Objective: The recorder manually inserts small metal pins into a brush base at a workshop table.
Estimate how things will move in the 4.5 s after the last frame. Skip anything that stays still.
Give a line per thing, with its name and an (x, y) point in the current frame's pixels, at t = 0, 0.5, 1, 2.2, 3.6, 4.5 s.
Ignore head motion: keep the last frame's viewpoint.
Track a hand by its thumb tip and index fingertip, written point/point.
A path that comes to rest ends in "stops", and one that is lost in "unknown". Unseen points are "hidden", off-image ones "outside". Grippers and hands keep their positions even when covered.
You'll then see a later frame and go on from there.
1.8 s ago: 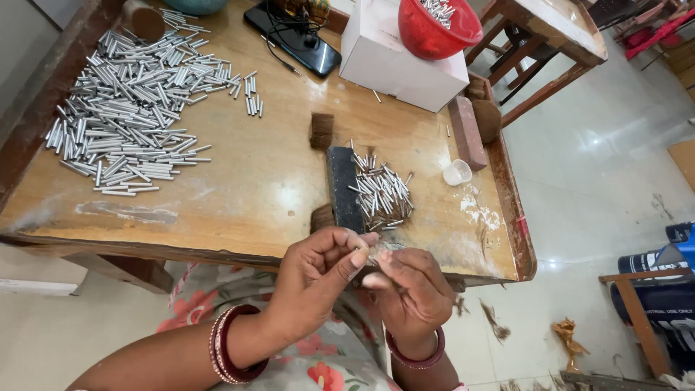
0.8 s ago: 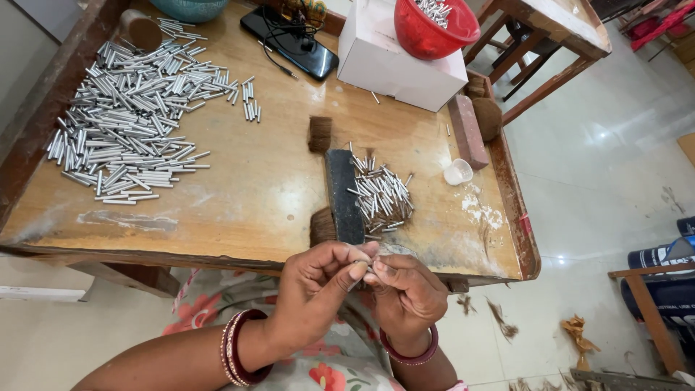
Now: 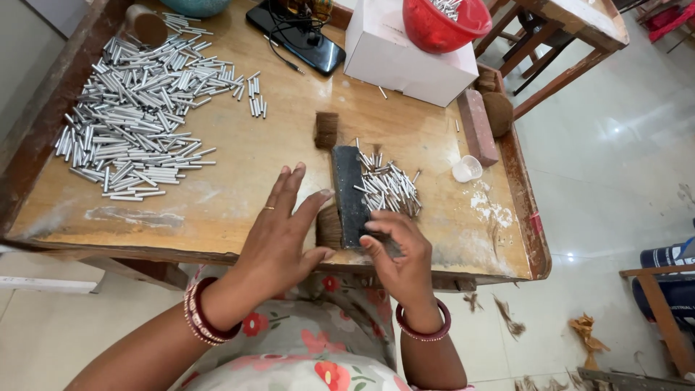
left hand: (327, 256)/(329, 194) (294, 214)/(273, 168) (321, 246)/(315, 230) (331, 225)/(332, 215) (360, 245)/(363, 246) (366, 261)/(367, 259)
right hand: (364, 238)/(371, 224) (337, 249)/(341, 241) (330, 237)/(333, 231) (379, 262)/(381, 256) (384, 262)/(396, 258) (378, 266)/(389, 264)

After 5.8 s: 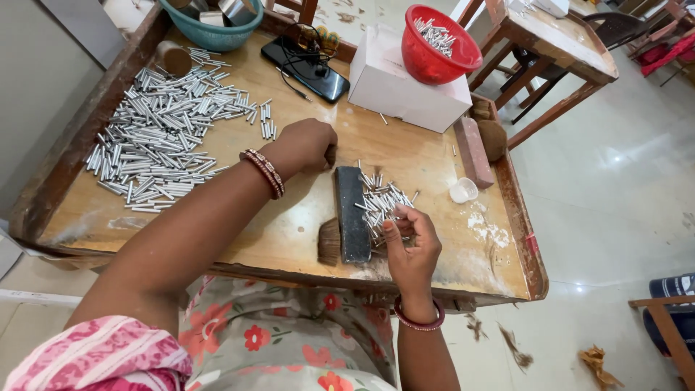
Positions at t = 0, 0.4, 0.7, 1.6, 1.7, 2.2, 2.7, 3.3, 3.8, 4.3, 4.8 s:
brown bristle bundle: (329, 160) (328, 207) stops
left hand: (321, 167)/(326, 163) (327, 219)/(321, 202) (336, 255)/(334, 185) (351, 247)/(332, 185) (331, 217)/(323, 184) (311, 201)/(324, 178) (316, 214)/(310, 178) (322, 229)/(327, 213) (320, 167)/(326, 157) (304, 155)/(334, 155) (298, 183)/(320, 169)
right hand: (386, 222)/(398, 207) (385, 220)/(397, 208) (384, 223)/(392, 212) (368, 256)/(371, 244) (363, 254)/(367, 247) (329, 251)/(334, 211) (338, 229)/(331, 201) (348, 207)/(346, 197) (335, 203)/(335, 196) (315, 255)/(321, 206) (453, 223)/(462, 203)

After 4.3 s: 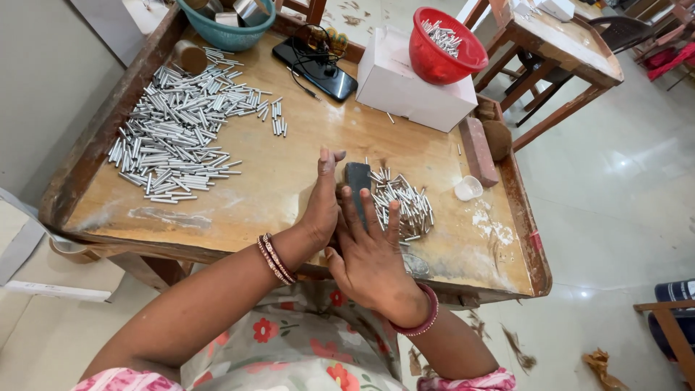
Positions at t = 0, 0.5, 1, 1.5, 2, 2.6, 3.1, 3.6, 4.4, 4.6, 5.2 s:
left hand: (321, 154)/(347, 155) (315, 181)/(335, 168) (280, 171)/(286, 156) (297, 176)/(301, 165) (298, 187)/(302, 173) (318, 230)/(331, 195) (326, 257)/(326, 229) (329, 256)/(326, 245) (349, 265)/(343, 274) (259, 198)/(257, 196) (333, 236)/(337, 232)
right hand: (330, 250)/(336, 203) (462, 223)/(471, 203) (471, 227)/(484, 216) (474, 216)/(478, 218) (346, 195)/(353, 193) (345, 254)/(347, 243) (339, 246)/(341, 244) (358, 250)/(363, 246) (357, 268)/(361, 267) (377, 265)/(380, 262) (380, 264)/(379, 262)

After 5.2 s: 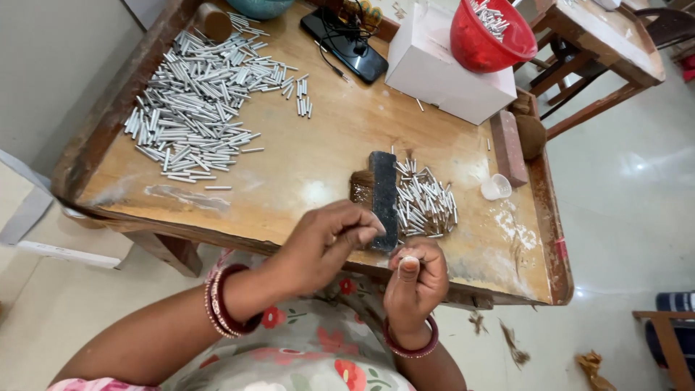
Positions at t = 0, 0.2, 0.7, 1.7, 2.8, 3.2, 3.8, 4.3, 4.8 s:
small silver metal tube: (381, 229) (399, 247) (400, 254) (397, 261) hidden hidden hidden hidden hidden
left hand: (363, 227)/(367, 223) (388, 236)/(390, 240) (388, 243)/(388, 247) (391, 259)/(392, 259) (347, 219)/(358, 175) (348, 242)/(348, 211) (367, 247)/(360, 225) (391, 255)/(380, 261) (247, 154)/(250, 146)
right hand: (411, 261)/(408, 257) (425, 264)/(417, 260) (409, 264)/(418, 259) (397, 266)/(408, 263) (387, 244)/(394, 234) (364, 234)/(367, 235) (399, 248)/(404, 242) (392, 265)/(395, 258) (412, 257)/(413, 254)

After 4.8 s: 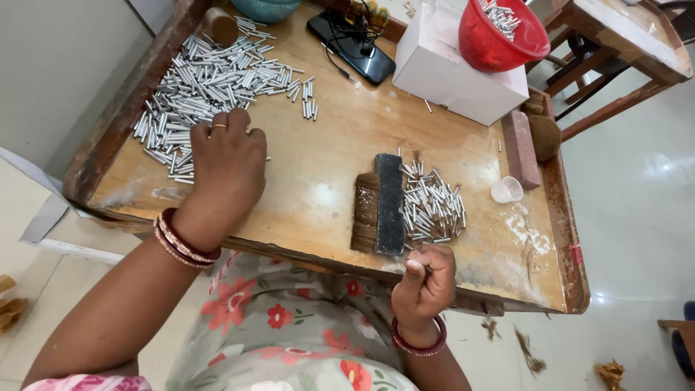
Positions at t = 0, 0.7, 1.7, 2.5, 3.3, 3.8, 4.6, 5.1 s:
small silver metal tube: hidden (405, 246) (408, 260) (406, 272) hidden hidden hidden hidden
left hand: (250, 154)/(253, 146) (395, 245)/(398, 242) (396, 261)/(402, 257) (393, 270)/(399, 267) (393, 243)/(372, 178) (354, 241)/(355, 212) (389, 259)/(377, 259) (388, 265)/(382, 271)
right hand: (414, 260)/(416, 257) (421, 267)/(418, 261) (407, 271)/(421, 265) (409, 273)/(419, 272) (394, 245)/(399, 237) (370, 240)/(375, 241) (406, 260)/(412, 255) (396, 264)/(399, 263)

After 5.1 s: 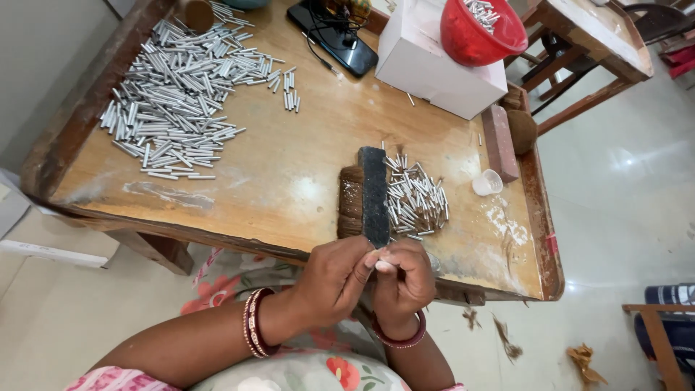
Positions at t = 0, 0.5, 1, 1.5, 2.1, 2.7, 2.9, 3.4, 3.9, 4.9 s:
small silver metal tube: hidden hidden (392, 236) (406, 252) (410, 259) (408, 263) (405, 265) hidden hidden hidden
left hand: (375, 257)/(369, 262) (225, 131)/(221, 130) (381, 233)/(385, 226) (391, 242)/(394, 243) (395, 253)/(397, 249) (395, 260)/(399, 261) (395, 263)/(401, 265) (361, 241)/(368, 175) (331, 203)/(314, 165) (383, 247)/(371, 252)
right hand: (382, 255)/(385, 254) (409, 261)/(413, 256) (411, 260)/(410, 254) (424, 266)/(426, 259) (416, 265)/(432, 264) (403, 269)/(418, 263) (403, 268)/(415, 265) (384, 244)/(394, 230) (362, 241)/(365, 233) (395, 255)/(401, 248)

